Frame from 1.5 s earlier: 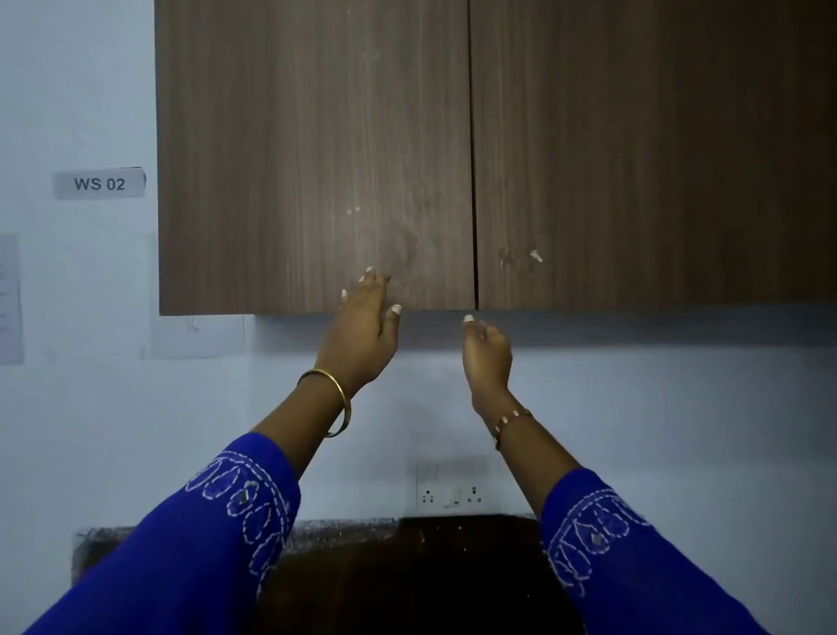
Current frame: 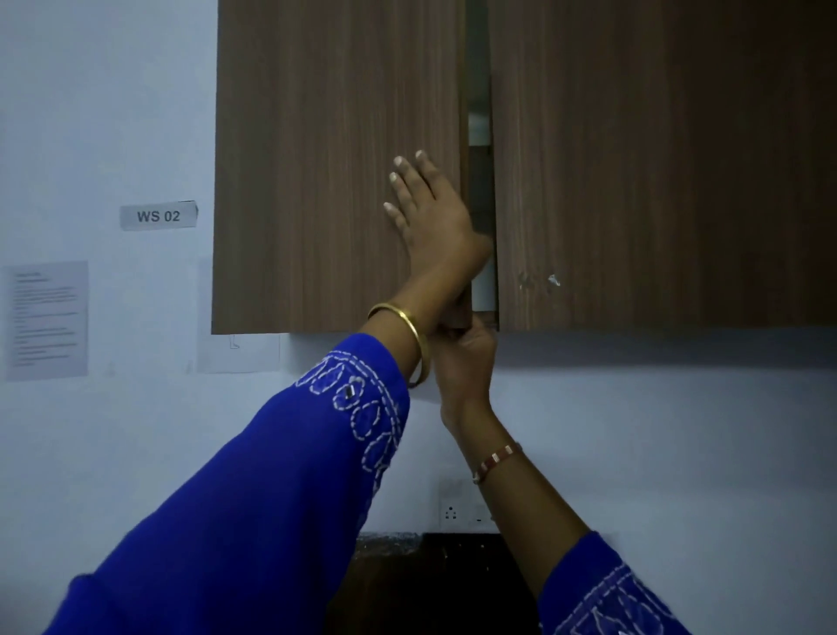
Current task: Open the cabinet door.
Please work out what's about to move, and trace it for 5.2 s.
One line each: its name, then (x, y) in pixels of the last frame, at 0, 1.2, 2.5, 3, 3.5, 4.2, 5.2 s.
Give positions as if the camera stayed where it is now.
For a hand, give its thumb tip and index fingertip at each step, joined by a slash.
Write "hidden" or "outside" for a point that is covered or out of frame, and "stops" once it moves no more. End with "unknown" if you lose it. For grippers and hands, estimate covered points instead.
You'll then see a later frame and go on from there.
wooden cabinet door (left-hinged): (340, 164) outside outside outside hidden hidden hidden
wooden cabinet door (right-hinged): (634, 164) (634, 164) (634, 164) (634, 164) (610, 177) (630, 176) outside
left hand: (465, 241)/(413, 154) outside (297, 224)/(271, 136) (517, 297)/(503, 254) (519, 270)/(508, 245) (553, 256)/(535, 261) outside
right hand: (419, 321)/(426, 313) outside (331, 325)/(361, 260) (561, 340)/(580, 282) (545, 349)/(551, 286) (584, 343)/(599, 271) (825, 294)/outside

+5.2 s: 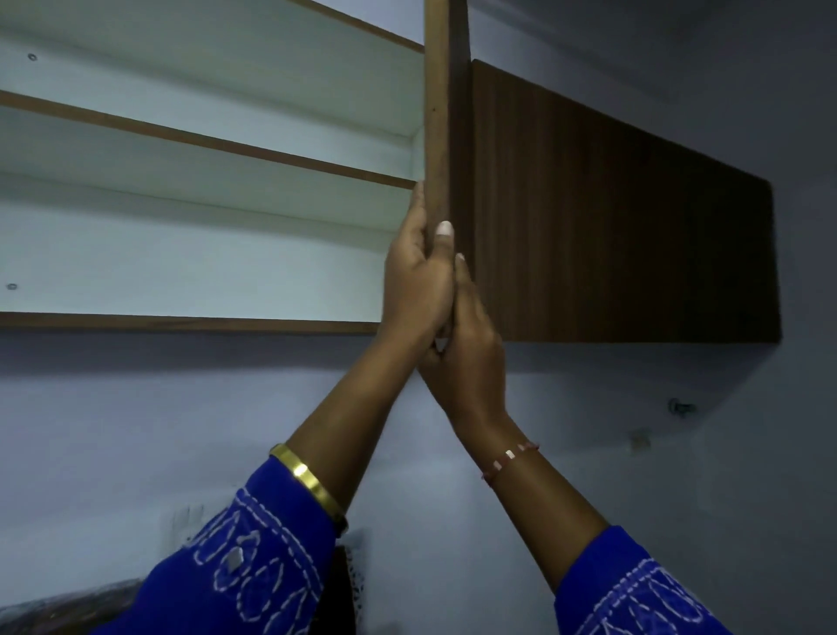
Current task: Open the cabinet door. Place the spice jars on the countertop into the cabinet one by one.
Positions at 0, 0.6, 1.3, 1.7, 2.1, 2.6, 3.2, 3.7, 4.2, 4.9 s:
wooden cabinet door (right-hinged): (449, 164) (608, 190) (624, 229) (610, 258) (610, 258) hidden hidden hidden hidden hidden
left hand: (441, 222)/(418, 177) (671, 253)/(665, 206) (703, 284)/(701, 233) (519, 342)/(518, 304) (318, 420)/(319, 378) (6, 618)/(36, 552) outside outside outside outside
right hand: (408, 319)/(455, 256) (638, 329)/(658, 303) (675, 334)/(678, 334) (533, 380)/(534, 364) (348, 423)/(365, 393) (67, 598)/(115, 547) outside outside outside outside

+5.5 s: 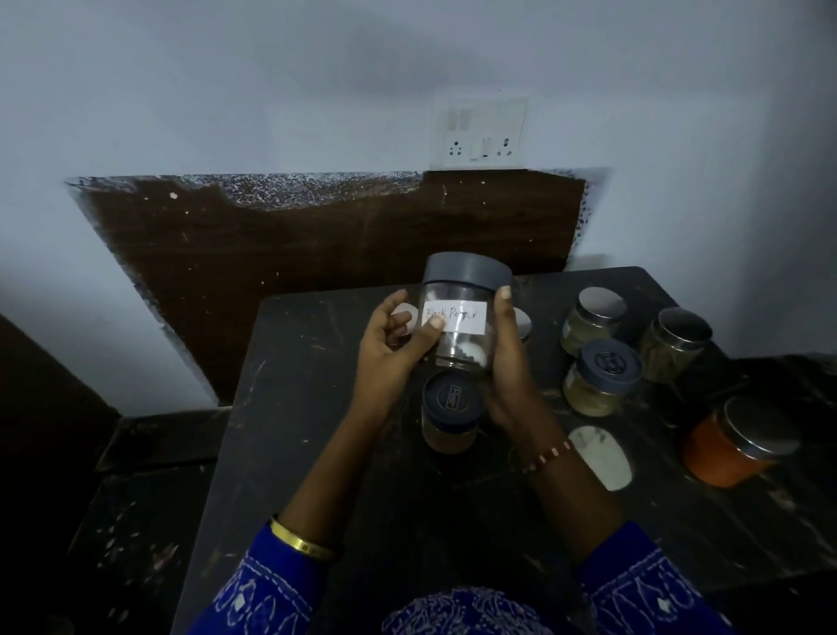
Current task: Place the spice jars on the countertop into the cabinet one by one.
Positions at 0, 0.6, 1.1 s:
grey-lidded black pepper jar: (462, 312) (379, 347) (389, 354)
left hand: (436, 319)/(411, 292) (379, 346)/(389, 337) (379, 355)/(393, 346)
right hand: (491, 284)/(456, 300) (474, 328)/(469, 340) (409, 366)/(413, 333)

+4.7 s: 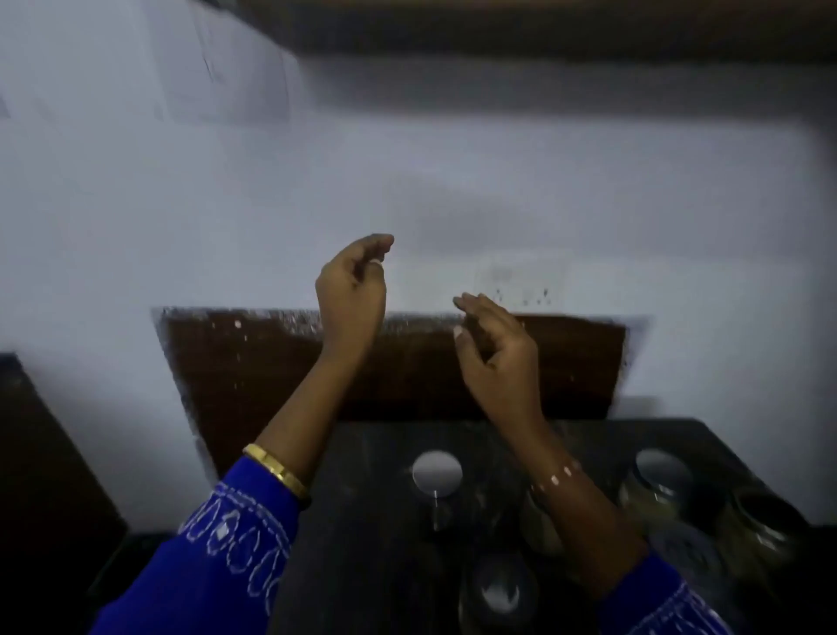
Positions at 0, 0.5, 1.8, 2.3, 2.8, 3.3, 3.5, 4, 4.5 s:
grey-lidded garam masala jar: (498, 596) (493, 627) (491, 492) (487, 141) outside outside outside outside outside
left hand: (369, 261)/(386, 235) (421, 504)/(428, 489) (451, 484)/(447, 451) (422, 163)/(426, 152) outside outside outside outside outside
right hand: (457, 327)/(453, 299) (457, 604)/(483, 525) (505, 462)/(505, 430) (477, 167)/(513, 105) outside outside outside outside outside

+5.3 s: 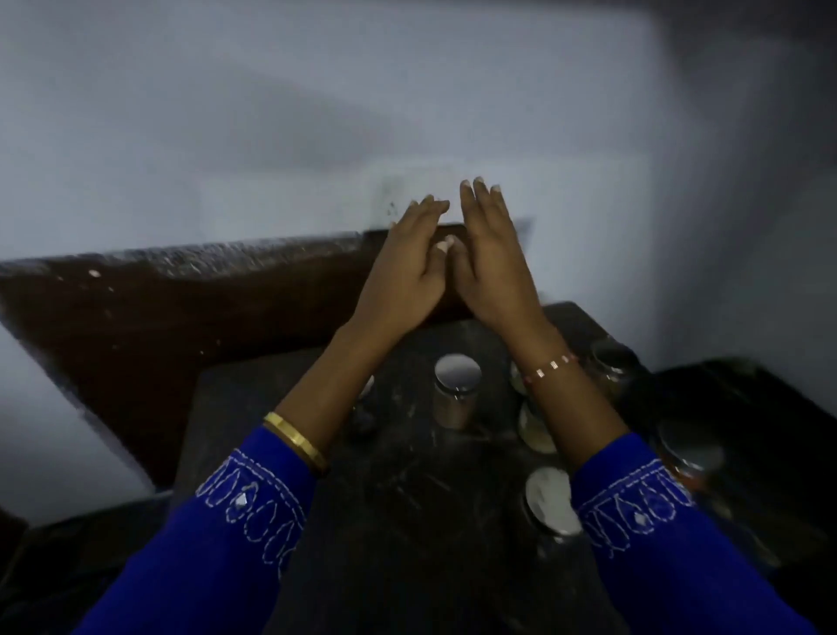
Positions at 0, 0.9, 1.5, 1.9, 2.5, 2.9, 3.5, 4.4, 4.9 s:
steel-lidded cloves jar: (549, 513) (537, 498) (459, 391) (425, 356) outside outside outside outside outside
left hand: (440, 239)/(443, 197) (507, 470)/(522, 472) (448, 389)/(449, 389) (394, 358)/(404, 348) outside outside outside unknown
right hand: (453, 235)/(468, 187) (518, 502)/(541, 438) (487, 359)/(478, 357) (442, 348)/(428, 334) outside outside outside outside outside

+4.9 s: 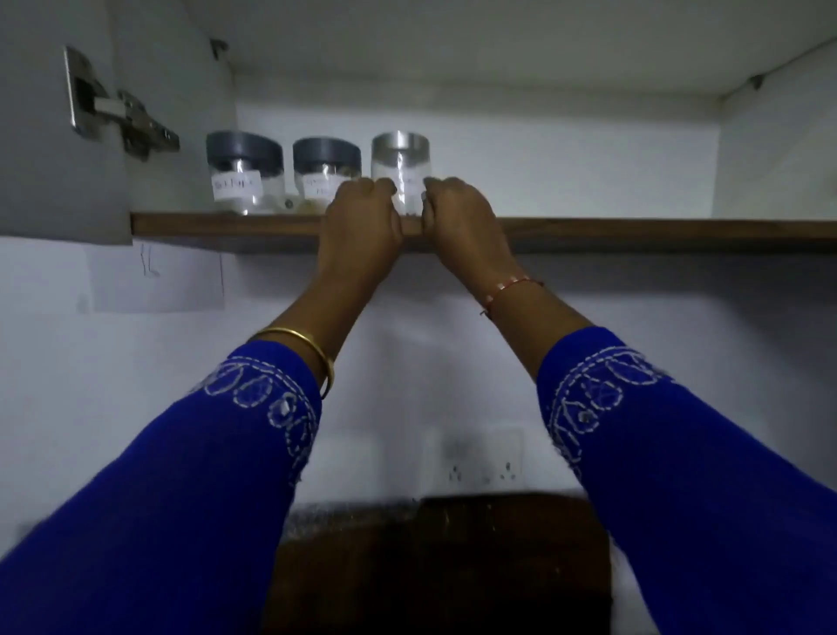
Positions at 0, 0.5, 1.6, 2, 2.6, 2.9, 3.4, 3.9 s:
grey-lidded coriander powder jar: outside outside outside outside outside outside outside (658, 308)
left hand: (383, 202)/(387, 196) (495, 500)/(498, 450) outside outside outside outside outside (632, 329)/(604, 304)
right hand: (437, 212)/(431, 211) (570, 524)/(584, 456) outside outside outside outside outside (693, 317)/(674, 277)

